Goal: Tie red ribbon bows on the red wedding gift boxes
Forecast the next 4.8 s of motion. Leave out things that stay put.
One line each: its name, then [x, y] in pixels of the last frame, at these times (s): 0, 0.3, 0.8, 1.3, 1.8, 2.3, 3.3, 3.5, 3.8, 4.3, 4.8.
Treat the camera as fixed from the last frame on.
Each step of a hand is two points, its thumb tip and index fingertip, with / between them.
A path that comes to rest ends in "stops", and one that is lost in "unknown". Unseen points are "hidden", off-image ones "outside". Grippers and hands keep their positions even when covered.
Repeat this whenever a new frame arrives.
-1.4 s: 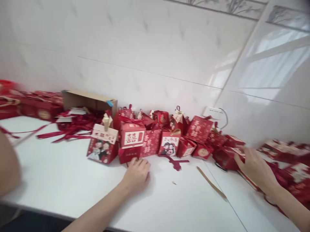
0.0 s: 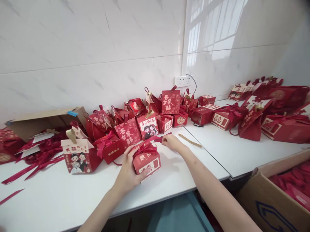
red gift box with ribbon bow and cord handles: [146, 159] [149, 149] [148, 152] [147, 162] [151, 149] [159, 153] [155, 156] [156, 157] [155, 154] [154, 155] [156, 157]
black hair tie: [199, 125] [199, 125] [199, 125] [199, 125] [199, 125] [199, 125] [199, 125] [199, 125] [195, 124] [174, 135] hidden
left hand: [145, 167]/[137, 149] [146, 154]/[143, 138] [131, 140]/[136, 143] [144, 150]/[145, 149] [94, 140]/[101, 148] [139, 147]/[145, 143] [152, 147]/[150, 150] [153, 147]/[150, 151] [153, 146]/[151, 150] stops
right hand: [163, 143]/[161, 145] [159, 136]/[158, 141] [156, 133]/[158, 142] [149, 139]/[159, 148] [190, 118]/[194, 129] [157, 139]/[154, 138] [155, 147]/[154, 148] [156, 145]/[156, 146] [189, 122]/[190, 122] [174, 130]/[176, 131] [156, 144]/[155, 147]

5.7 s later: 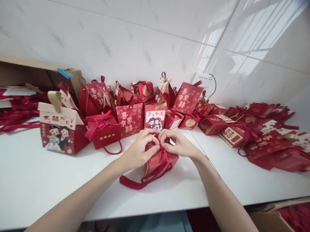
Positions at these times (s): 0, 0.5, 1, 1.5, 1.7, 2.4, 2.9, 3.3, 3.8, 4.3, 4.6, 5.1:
red gift box with ribbon bow and cord handles: [159, 160] [159, 160] [158, 160] [156, 160] [157, 160] [156, 158] [157, 158] [158, 160] [163, 170] [163, 199] [167, 225] hidden
left hand: [159, 146]/[158, 149] [158, 146]/[156, 149] [154, 142]/[150, 147] [151, 146]/[150, 145] [152, 143]/[145, 143] [125, 114]/[126, 119] [120, 111]/[127, 119] [119, 107]/[127, 118] [110, 127]/[106, 123] [113, 104]/[105, 106] [144, 79]/[143, 90] [173, 74]/[159, 92]
right hand: [162, 145]/[162, 146] [160, 147]/[164, 147] [171, 150]/[172, 150] [178, 134]/[171, 129] [191, 125]/[187, 127] [196, 115]/[190, 114] [190, 115]/[192, 112] [210, 124]/[203, 119] [242, 131]/[229, 126] [243, 117]/[227, 117] [201, 94]/[188, 103] [191, 81]/[179, 96]

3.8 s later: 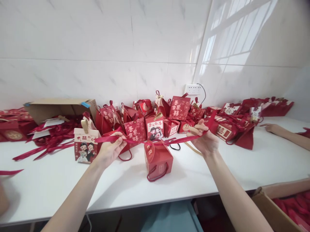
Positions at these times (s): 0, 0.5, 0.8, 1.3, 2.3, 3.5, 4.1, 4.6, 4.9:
red gift box with ribbon bow and cord handles: [158, 159] [157, 172] [157, 176] [157, 186] [159, 184] [159, 181] [158, 171] [157, 167] [158, 168]
left hand: [124, 138]/[121, 135] [124, 122]/[120, 124] [140, 109]/[141, 113] [152, 107]/[149, 113] [154, 110]/[150, 118] [154, 118]/[155, 126] [121, 142]/[126, 146] [128, 155]/[129, 149] [145, 155]/[138, 168]
right hand: [206, 128]/[202, 126] [199, 120]/[195, 121] [169, 113]/[167, 116] [159, 110]/[160, 114] [155, 118]/[162, 123] [163, 129]/[157, 120] [192, 135]/[196, 132] [185, 155]/[185, 154] [165, 151]/[166, 162]

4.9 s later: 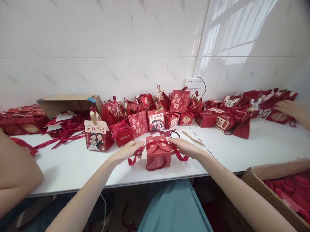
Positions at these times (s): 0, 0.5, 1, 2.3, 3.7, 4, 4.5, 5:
left hand: [147, 141]/[141, 152] [145, 148]/[136, 152] [147, 150]/[146, 144] [153, 137]/[153, 140] [158, 140]/[158, 145] [157, 138]/[158, 145] [155, 138]/[156, 144] [153, 138]/[156, 144]
right hand: [165, 138]/[165, 147] [169, 146]/[174, 148] [167, 138]/[168, 143] [157, 139]/[155, 138] [159, 140]/[161, 139] [159, 139]/[161, 139] [160, 143]/[159, 144] [163, 141]/[163, 144]

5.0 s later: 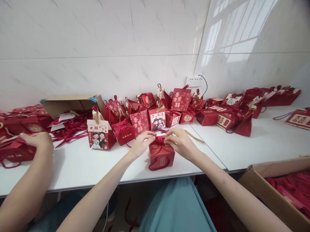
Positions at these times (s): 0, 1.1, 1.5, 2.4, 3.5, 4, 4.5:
red gift box with ribbon bow and cord handles: [161, 154] [161, 153] [160, 153] [147, 158] [150, 159] stops
left hand: [155, 137]/[157, 143] [153, 145]/[155, 144] [150, 145]/[153, 145] [136, 151]/[136, 153] [140, 152]/[150, 150] [140, 152]/[149, 150] [140, 153]/[150, 148]
right hand: [165, 139]/[164, 143] [166, 142]/[175, 151] [163, 142]/[170, 149] [156, 149]/[162, 156] [140, 138]/[144, 140] [160, 147]/[164, 151] [147, 136]/[150, 134]

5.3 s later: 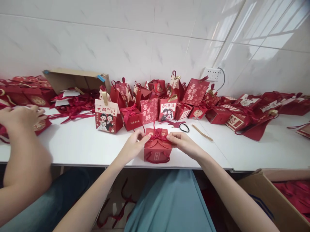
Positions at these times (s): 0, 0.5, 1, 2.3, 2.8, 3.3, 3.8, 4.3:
left hand: [149, 135]/[143, 139] [149, 134]/[144, 142] [148, 136]/[143, 142] [149, 132]/[151, 125] [160, 133]/[159, 134] stops
right hand: [165, 135]/[170, 144] [170, 135]/[172, 141] [171, 138]/[174, 143] [159, 156]/[157, 172] [150, 151]/[153, 166] [177, 147]/[168, 160] [171, 146]/[175, 158] [172, 147]/[177, 157]

